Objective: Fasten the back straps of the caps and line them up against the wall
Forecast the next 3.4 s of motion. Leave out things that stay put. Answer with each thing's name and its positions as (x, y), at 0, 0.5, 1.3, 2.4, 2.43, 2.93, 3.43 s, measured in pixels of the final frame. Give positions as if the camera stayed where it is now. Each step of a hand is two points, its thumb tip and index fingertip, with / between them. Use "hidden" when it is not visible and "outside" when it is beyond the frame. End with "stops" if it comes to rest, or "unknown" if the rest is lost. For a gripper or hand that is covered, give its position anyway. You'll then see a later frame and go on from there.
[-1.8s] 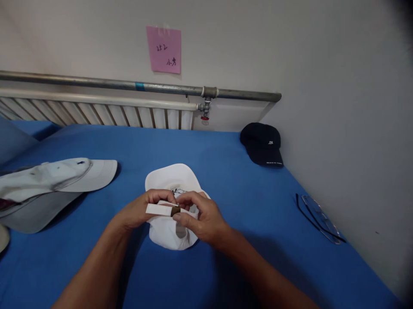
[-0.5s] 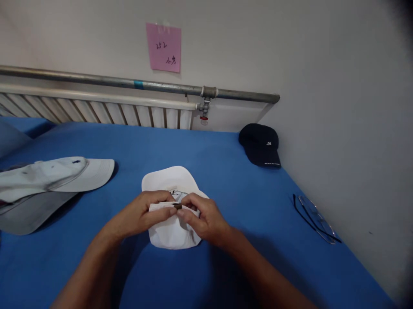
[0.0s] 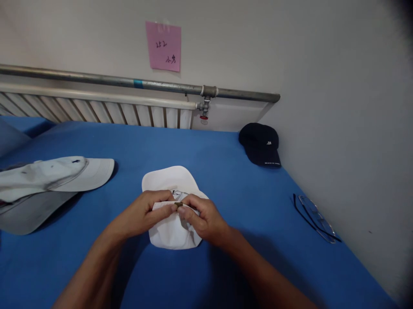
white baseball cap with black logo: (173, 208) (175, 208) (173, 212) (174, 210) (174, 210) (171, 213) (172, 217)
left hand: (178, 205)/(172, 214) (158, 182)/(168, 192) (179, 215)/(174, 221) (169, 202)/(163, 210) (169, 199)/(162, 209) (170, 193)/(166, 203) (171, 214)/(163, 222)
right hand: (180, 208)/(184, 215) (190, 196)/(193, 205) (181, 209)/(185, 219) (190, 199)/(191, 206) (190, 199)/(191, 206) (184, 204)/(188, 211) (189, 207)/(190, 202)

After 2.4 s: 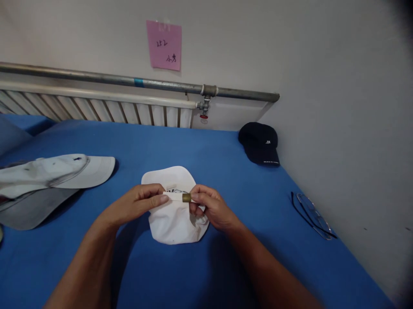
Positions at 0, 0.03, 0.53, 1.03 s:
left hand: (170, 197)/(164, 206) (170, 195)/(163, 205) (171, 189)/(166, 199) (172, 209)/(164, 217)

